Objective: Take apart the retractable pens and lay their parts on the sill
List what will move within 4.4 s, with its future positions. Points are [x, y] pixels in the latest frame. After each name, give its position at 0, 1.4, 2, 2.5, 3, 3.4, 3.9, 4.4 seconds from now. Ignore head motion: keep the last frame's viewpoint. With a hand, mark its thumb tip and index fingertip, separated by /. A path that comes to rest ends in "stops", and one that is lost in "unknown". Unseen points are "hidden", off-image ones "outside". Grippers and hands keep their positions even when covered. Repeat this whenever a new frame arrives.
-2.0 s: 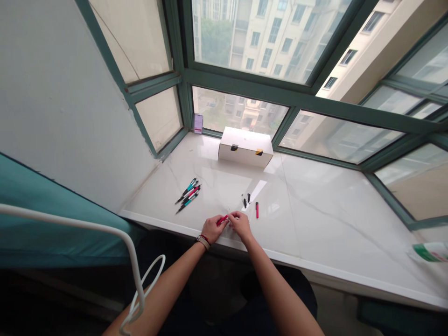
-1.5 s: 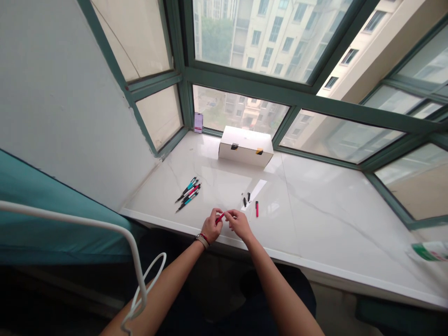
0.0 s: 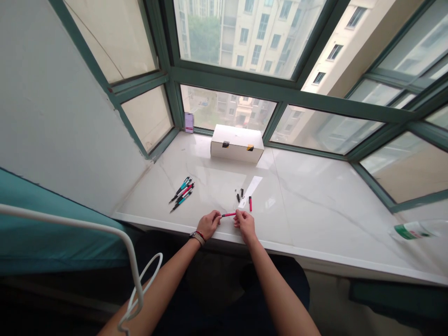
red pen barrel: [229, 215] [225, 216] [227, 216] [233, 217] [232, 209] [246, 199] [253, 196] [237, 194]
right hand: [239, 210]/[237, 216] [234, 212]/[230, 220] [233, 216]/[230, 216] [234, 218]/[234, 217] [233, 211]/[234, 210] [247, 203]/[248, 202] [254, 201]/[254, 201] [240, 196]/[236, 198]

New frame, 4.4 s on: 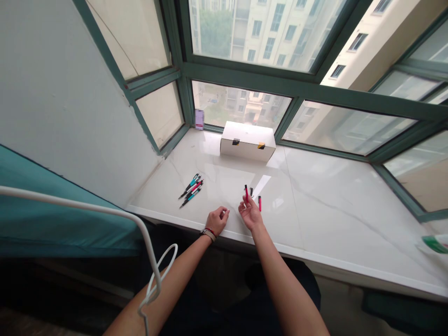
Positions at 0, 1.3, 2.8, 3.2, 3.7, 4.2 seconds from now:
red pen barrel: [246, 193] [238, 207] stops
left hand: [229, 211]/[228, 213] [231, 205]/[230, 205] [210, 214]/[212, 210] [209, 215]/[211, 213] stops
right hand: [249, 196]/[245, 197] [242, 216]/[238, 210] [239, 215]/[240, 219] [240, 216]/[240, 221] [242, 224]/[242, 229] [239, 224]/[241, 229]

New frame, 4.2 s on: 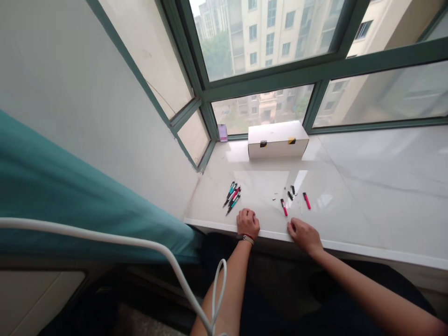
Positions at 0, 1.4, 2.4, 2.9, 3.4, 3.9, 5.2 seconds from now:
teal retractable pen: [233, 205] [233, 205] [255, 213] [259, 207] [268, 213] [271, 218] [272, 214]
left hand: [254, 217]/[256, 215] [256, 216]/[257, 213] [250, 209]/[250, 206] [260, 210]/[259, 209] [267, 209]/[263, 210] [272, 220]/[269, 221] [264, 213]/[262, 211]
right hand: [290, 223]/[293, 228] [290, 222]/[292, 226] [284, 224]/[286, 229] [282, 224]/[282, 227] [280, 216]/[277, 223] [285, 215]/[284, 221] [286, 218]/[285, 218]

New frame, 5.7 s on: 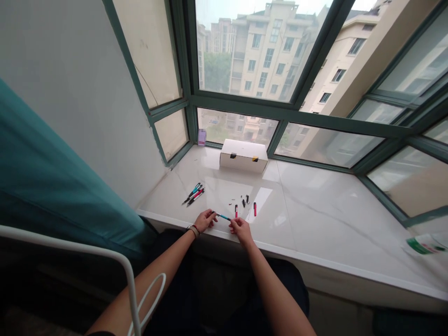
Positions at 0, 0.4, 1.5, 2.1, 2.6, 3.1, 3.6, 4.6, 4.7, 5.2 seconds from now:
teal retractable pen: [224, 217] [223, 218] [224, 220] [218, 214] [214, 211] [204, 213] [213, 210] [209, 211] stops
left hand: [217, 213]/[216, 216] [217, 211]/[215, 217] [217, 211]/[213, 221] [214, 209]/[212, 218] [211, 210]/[210, 212] [221, 218]/[224, 215] [216, 217]/[215, 218] [230, 222]/[229, 218] [233, 222]/[232, 221] [222, 207]/[220, 207]
right hand: [232, 219]/[232, 223] [230, 222]/[232, 221] [234, 217]/[231, 221] [235, 218]/[235, 219] [244, 216]/[244, 218] [236, 219]/[235, 219] [241, 217]/[240, 218] stops

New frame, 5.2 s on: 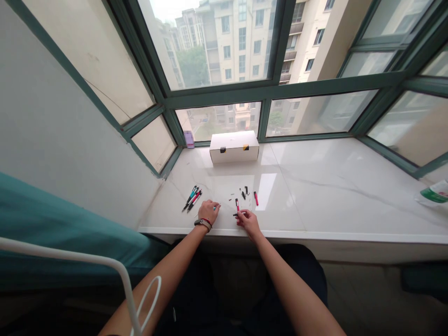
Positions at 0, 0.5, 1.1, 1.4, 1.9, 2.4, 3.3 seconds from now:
black pen grip section: [236, 215] [236, 214] [232, 216] [231, 216] [229, 217] [231, 216] [222, 209]
left hand: [220, 205]/[220, 206] [226, 201]/[224, 201] [230, 215]/[230, 215] [227, 214]/[229, 218] [225, 212]/[228, 221] [225, 212]/[228, 222] [217, 208]/[222, 215]
right hand: [239, 212]/[239, 213] [239, 212]/[239, 213] [236, 212]/[234, 219] [235, 213]/[235, 225] [233, 216]/[232, 219] [235, 217]/[236, 214] [231, 210]/[229, 208]

